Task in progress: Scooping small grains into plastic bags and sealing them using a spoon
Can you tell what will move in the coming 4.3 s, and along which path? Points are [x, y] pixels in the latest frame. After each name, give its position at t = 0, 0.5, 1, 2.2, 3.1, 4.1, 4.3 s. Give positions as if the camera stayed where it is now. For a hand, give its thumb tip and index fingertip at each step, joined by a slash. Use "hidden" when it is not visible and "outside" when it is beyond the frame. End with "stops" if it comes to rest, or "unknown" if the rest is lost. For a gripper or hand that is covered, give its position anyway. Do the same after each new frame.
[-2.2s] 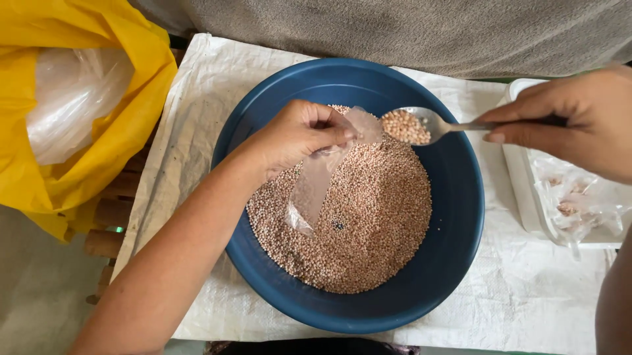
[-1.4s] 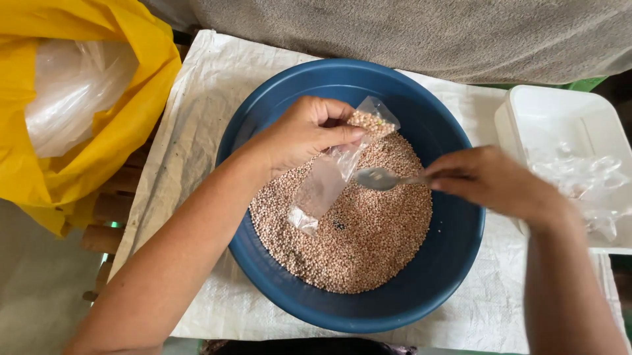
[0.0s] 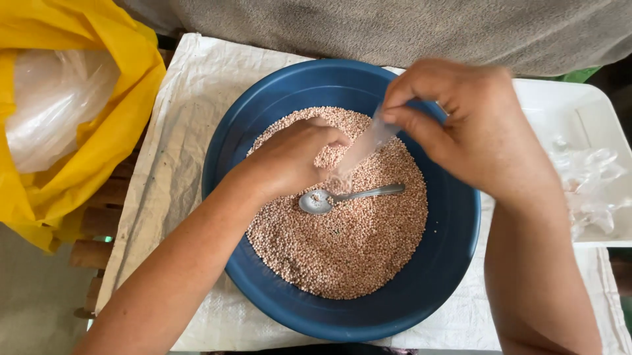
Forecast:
narrow clear plastic bag: [359, 151] [401, 93] [414, 89] [424, 94] [407, 88] [386, 89] [395, 92]
left hand: [330, 177]/[347, 150] [381, 159]/[397, 161] [376, 157]/[387, 166] [372, 162]/[375, 179] [370, 155]/[377, 174] [369, 139]/[374, 160] [366, 148]/[369, 170]
right hand: [408, 80]/[411, 94] outside/[474, 3] outside outside [416, 23]/[377, 39] [374, 64]/[337, 93] [421, 1]/[385, 44]

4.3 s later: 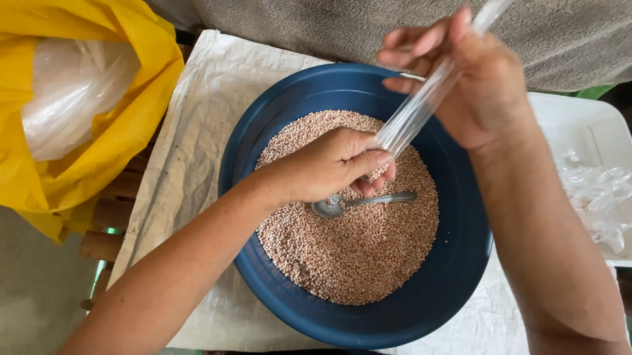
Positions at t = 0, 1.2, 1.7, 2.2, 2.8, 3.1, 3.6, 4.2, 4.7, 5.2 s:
narrow clear plastic bag: [423, 103] [452, 123] [417, 140] [400, 150] [391, 111] [394, 83] [372, 83] [398, 76] [415, 82] [412, 73]
left hand: [387, 157]/[388, 179] [430, 108]/[414, 139] [425, 125]/[400, 150] [433, 112]/[434, 110] [431, 111]/[401, 101] [411, 89]/[404, 88] [388, 53]/[391, 48] [399, 70]/[401, 67] [419, 76]/[412, 75] [415, 79]/[424, 72]
right hand: [459, 14]/[417, 55] [616, 46]/[534, 59] [422, 150]/[418, 156] [389, 195]/[367, 205] [415, 105]/[408, 126] [488, 64]/[448, 51] [372, 108]/[377, 124] [389, 99]/[394, 98] [418, 84]/[425, 96] [416, 77]/[422, 78]

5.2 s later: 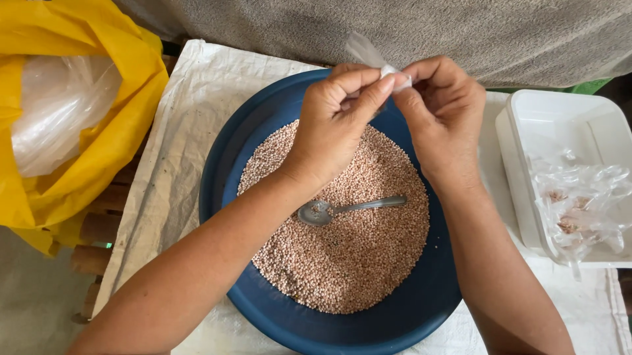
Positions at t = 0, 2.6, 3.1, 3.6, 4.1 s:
narrow clear plastic bag: hidden hidden hidden [47, 93] [327, 131]
left hand: [391, 84]/[401, 75] [47, 97]/[59, 96] [67, 113]/[70, 114] [65, 76]/[46, 70] [363, 178]/[377, 173]

